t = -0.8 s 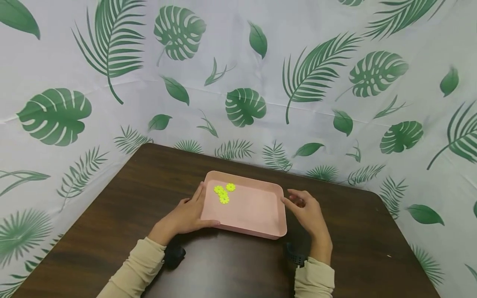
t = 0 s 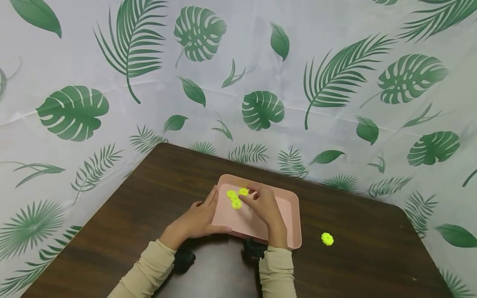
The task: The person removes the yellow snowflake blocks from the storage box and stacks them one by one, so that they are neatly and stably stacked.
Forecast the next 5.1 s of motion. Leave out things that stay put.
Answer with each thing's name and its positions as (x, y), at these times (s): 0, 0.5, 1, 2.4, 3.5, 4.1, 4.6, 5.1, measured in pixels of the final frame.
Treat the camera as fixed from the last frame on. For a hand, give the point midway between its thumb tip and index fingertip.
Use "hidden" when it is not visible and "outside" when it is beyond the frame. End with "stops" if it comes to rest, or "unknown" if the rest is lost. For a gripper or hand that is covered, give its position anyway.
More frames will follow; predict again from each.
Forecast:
yellow snowflake block: (236, 204) (236, 202) (236, 203) (237, 204) (260, 202) (294, 207) (327, 217) (333, 232)
right hand: (244, 192) (240, 204) (239, 205) (238, 206) (260, 205) (295, 209) (327, 218) (335, 233)

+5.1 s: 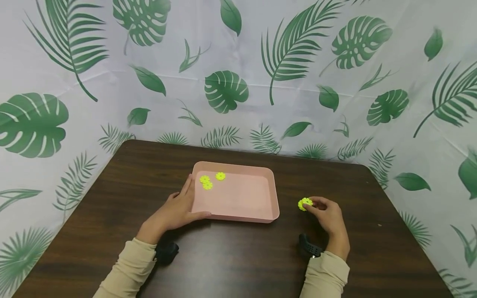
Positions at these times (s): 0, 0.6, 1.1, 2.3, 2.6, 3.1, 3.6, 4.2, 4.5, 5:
right hand: (308, 202) (306, 203) (305, 203) (303, 184) (279, 172) (235, 166) (213, 177) (208, 186) (209, 186) (209, 190)

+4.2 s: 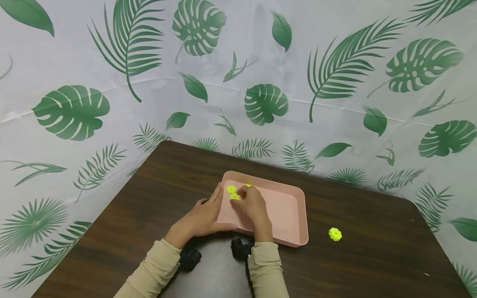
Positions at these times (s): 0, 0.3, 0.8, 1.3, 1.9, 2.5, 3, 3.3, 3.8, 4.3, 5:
yellow snowflake block: (234, 196) (236, 197) (238, 200) (249, 197) (286, 199) (332, 212) (346, 230) (339, 228) (337, 228) (337, 227) (336, 233)
right hand: (237, 197) (238, 198) (238, 202) (251, 199) (287, 201) (333, 213) (348, 230) (342, 229) (340, 229) (340, 229) (344, 211)

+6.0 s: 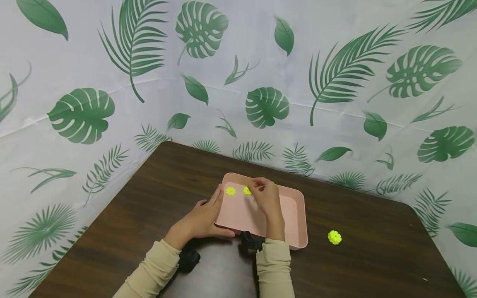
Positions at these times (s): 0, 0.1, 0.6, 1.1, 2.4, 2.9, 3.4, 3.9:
yellow snowflake block: (247, 190) (247, 190) (247, 193) (247, 195) (250, 195) (267, 191) (292, 195) (328, 209)
right hand: (252, 183) (252, 187) (248, 194) (248, 195) (250, 197) (266, 192) (293, 196) (329, 209)

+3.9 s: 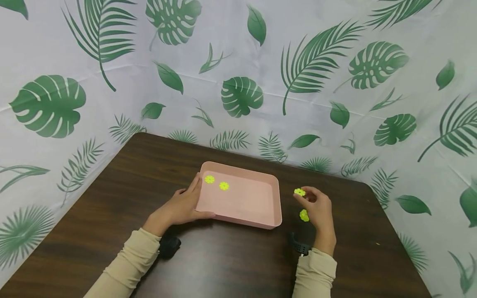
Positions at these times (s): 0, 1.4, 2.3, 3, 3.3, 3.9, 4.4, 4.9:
yellow snowflake block: (300, 192) (307, 211) (306, 213) stops
right hand: (300, 192) (308, 211) (312, 206) (260, 183) (233, 182) (223, 187) (223, 188) (223, 190)

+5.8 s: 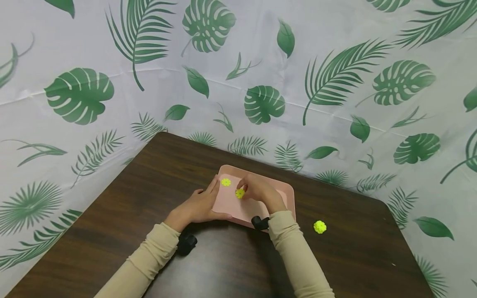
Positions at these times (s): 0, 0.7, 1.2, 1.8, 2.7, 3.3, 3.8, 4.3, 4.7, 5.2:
yellow snowflake block: (240, 193) (247, 184) (283, 189) (321, 201) (324, 220) (322, 222) stops
right hand: (241, 193) (248, 186) (284, 190) (322, 202) (326, 220) (327, 220) (327, 206) (267, 180) (235, 176) (229, 181)

